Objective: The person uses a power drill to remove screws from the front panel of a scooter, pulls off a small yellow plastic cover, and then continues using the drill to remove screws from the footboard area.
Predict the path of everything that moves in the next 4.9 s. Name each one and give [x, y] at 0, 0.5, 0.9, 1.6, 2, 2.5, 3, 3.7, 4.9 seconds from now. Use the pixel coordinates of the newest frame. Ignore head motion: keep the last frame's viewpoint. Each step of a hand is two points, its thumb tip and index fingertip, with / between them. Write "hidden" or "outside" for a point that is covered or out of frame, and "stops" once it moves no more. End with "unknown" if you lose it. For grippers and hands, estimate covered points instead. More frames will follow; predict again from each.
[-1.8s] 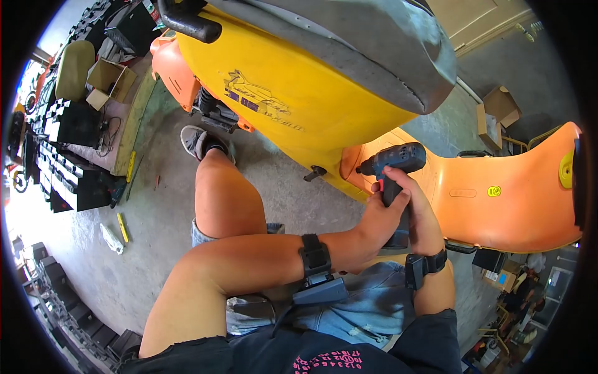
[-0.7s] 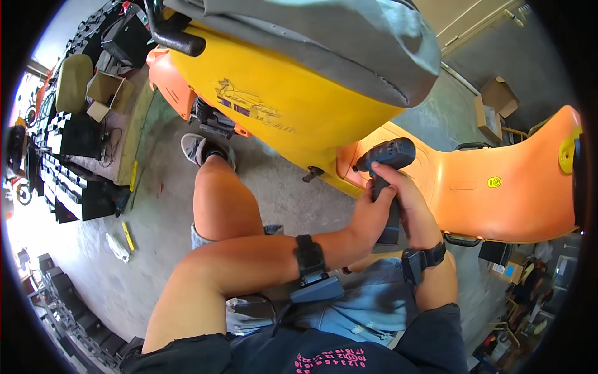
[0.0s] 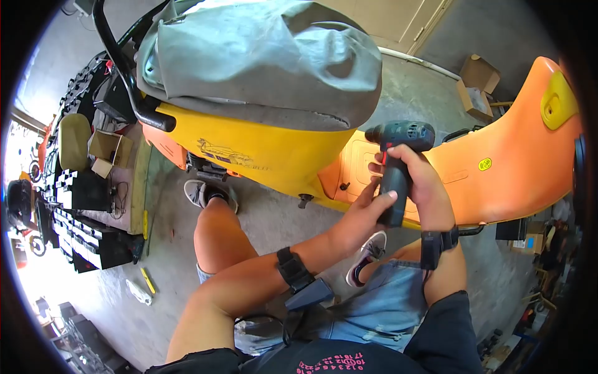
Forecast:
blue-black cordless drill: [399, 150] [381, 135] [377, 141] [404, 137] [413, 152] [442, 168] [443, 223] [425, 230] [412, 226]
small metal screwdriver bit: [346, 185] [346, 185] [346, 185] [346, 185] [346, 185] [354, 179] [371, 166] [359, 192] [338, 172]
left hand: [388, 192]/[393, 185] [380, 195]/[371, 168] [378, 194]/[371, 167] [378, 250]/[383, 249] [358, 204]/[353, 196] [378, 170]/[375, 170] [370, 174]/[365, 165] [350, 192]/[354, 182] [344, 168]/[372, 159]
right hand: [395, 149]/[385, 149] [372, 126]/[367, 133] [368, 128]/[361, 136] [401, 126]/[389, 133] [410, 144]/[397, 150] [441, 163]/[428, 164] [441, 251]/[419, 202] [430, 263]/[392, 221] [412, 240]/[389, 236]

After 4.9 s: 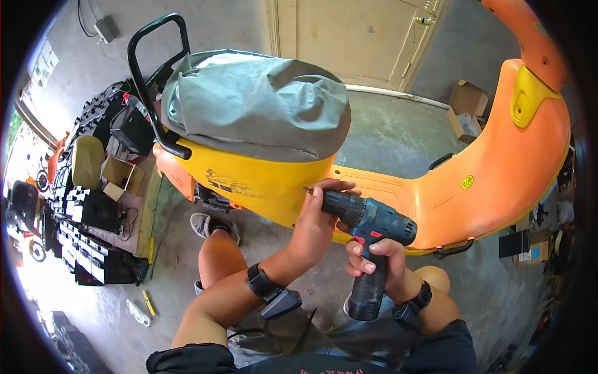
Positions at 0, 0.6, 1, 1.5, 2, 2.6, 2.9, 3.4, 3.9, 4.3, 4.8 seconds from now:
blue-black cordless drill: [376, 232] [358, 238] [354, 246] [354, 243] [359, 241] [348, 251] [355, 234] [366, 232] [417, 217] [394, 182] [361, 167]
small metal screwdriver bit: [308, 190] [290, 201] [289, 201] [286, 201] [289, 203] [291, 208] [293, 197] [295, 199] [359, 178] [362, 172] hidden
left hand: [314, 187]/[339, 181] [315, 188]/[316, 197] [311, 189]/[314, 199] [312, 191]/[314, 199] [334, 209]/[329, 202] [314, 200]/[317, 204] [314, 197]/[327, 198] [327, 207]/[330, 192] [355, 198]/[374, 200] [370, 230]/[378, 240] [349, 208]/[356, 212]
right hand: [378, 244]/[357, 243] [352, 256]/[339, 257] [336, 265]/[328, 246] [342, 261]/[330, 255] [364, 260]/[344, 264] [328, 268]/[325, 259] [351, 241]/[330, 238] [361, 237]/[347, 228] [418, 223]/[398, 216] [387, 179]/[381, 183] [352, 161]/[351, 165]

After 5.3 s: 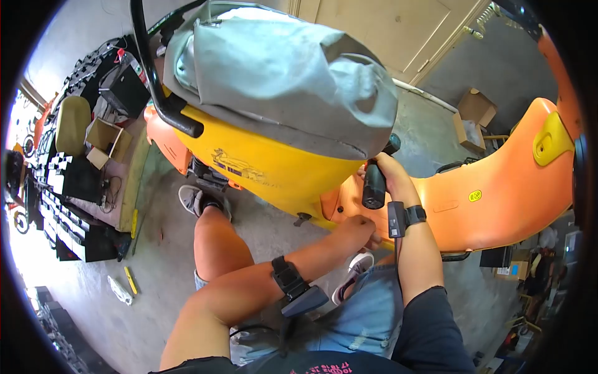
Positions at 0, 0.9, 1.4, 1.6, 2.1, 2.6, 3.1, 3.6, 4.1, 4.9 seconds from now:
blue-black cordless drill: [378, 166] [373, 165] [377, 166] [377, 166] [377, 164] [380, 151] [388, 156] [426, 184] [441, 201] [447, 195]
left hand: [373, 223]/[377, 233] [356, 234]/[357, 239] [352, 229]/[354, 235] [357, 233]/[357, 237] [359, 229]/[361, 237] [356, 228]/[358, 234] [344, 216]/[345, 219] [353, 221]/[353, 216] [351, 157]/[356, 153] [350, 158]/[347, 158]
right hand: [366, 155]/[364, 159] [364, 135]/[361, 143] [372, 134]/[366, 140] [371, 135]/[368, 143] [372, 136]/[368, 142] [371, 137]/[367, 144] [383, 146]/[379, 154] [425, 173]/[418, 176] [450, 196]/[443, 195] [458, 189]/[448, 186]

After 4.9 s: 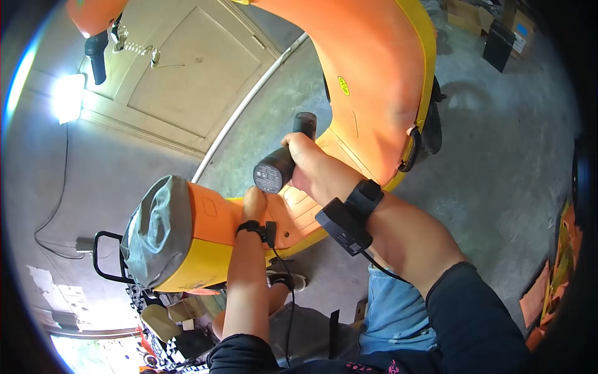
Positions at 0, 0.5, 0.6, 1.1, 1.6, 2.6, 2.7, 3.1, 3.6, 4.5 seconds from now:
blue-black cordless drill: [288, 154] [270, 165] [271, 166] [271, 164] [281, 159] [281, 154] [280, 154] [259, 159] [238, 211] [263, 238]
left hand: [265, 192]/[264, 194] [267, 194]/[267, 191] [267, 190]/[267, 187] [269, 189]/[269, 185] [269, 186]/[267, 188] [268, 190]/[265, 191] [269, 190]/[268, 189] [257, 210]/[259, 211] [243, 254]/[248, 252] [272, 264]/[274, 264]
right hand: [283, 140]/[284, 144] [266, 154]/[269, 157] [267, 156]/[270, 160] [267, 149]/[271, 155] [277, 143]/[280, 150] [282, 142]/[277, 148] [281, 144]/[278, 151] [246, 150]/[253, 153] [237, 229]/[238, 221] [264, 249]/[269, 244]

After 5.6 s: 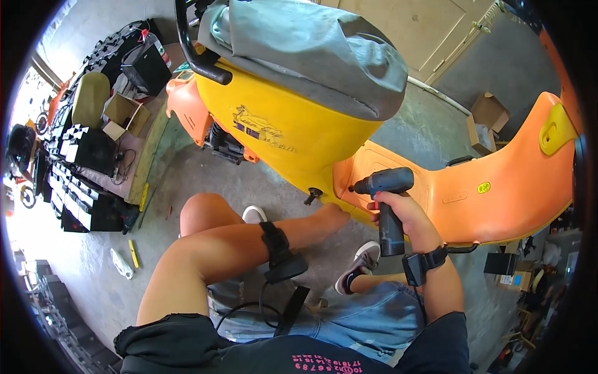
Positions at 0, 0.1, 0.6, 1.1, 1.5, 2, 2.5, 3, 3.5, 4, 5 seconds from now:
blue-black cordless drill: [389, 191] [389, 190] [388, 189] [385, 186] [386, 186] [377, 187] [381, 184] [379, 186] [379, 191] [378, 187] [377, 183]
left hand: [349, 216]/[348, 218] [352, 219]/[349, 222] [359, 230]/[355, 234] [358, 231]/[354, 234] [361, 227]/[358, 231] [357, 213]/[360, 226] [368, 199]/[377, 223] [362, 200]/[375, 220] [361, 203]/[375, 213] [360, 200]/[377, 217] [365, 200]/[378, 222]
right hand: [378, 196]/[375, 194] [380, 193]/[378, 190] [380, 197]/[378, 185] [376, 192]/[374, 190] [375, 183]/[372, 186] [366, 181]/[364, 185] [372, 181]/[365, 185] [369, 180]/[362, 184] [370, 192]/[365, 194] [369, 186]/[366, 191] [370, 183]/[367, 186]

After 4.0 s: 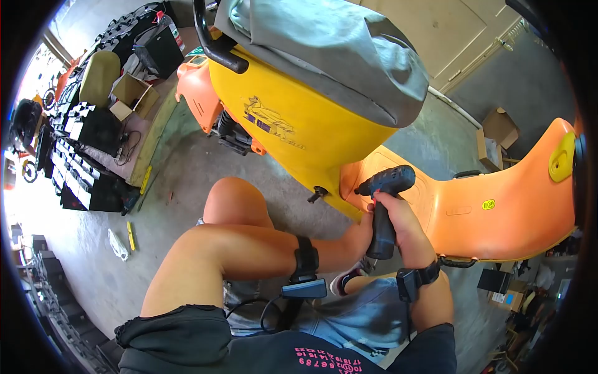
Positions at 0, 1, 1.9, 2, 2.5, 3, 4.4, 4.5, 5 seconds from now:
left hand: [366, 204]/[381, 223] [371, 205]/[382, 229] [373, 203]/[381, 234] [374, 205]/[381, 235] [371, 208]/[382, 234] [372, 209]/[382, 234] [377, 215]/[383, 240] stops
right hand: [377, 191]/[373, 196] [378, 188]/[375, 191] [379, 190]/[376, 193] [378, 191]/[376, 194] [376, 192]/[374, 194] [377, 192]/[376, 195] [382, 203]/[377, 201] [382, 201]/[378, 199] [383, 197]/[376, 195]

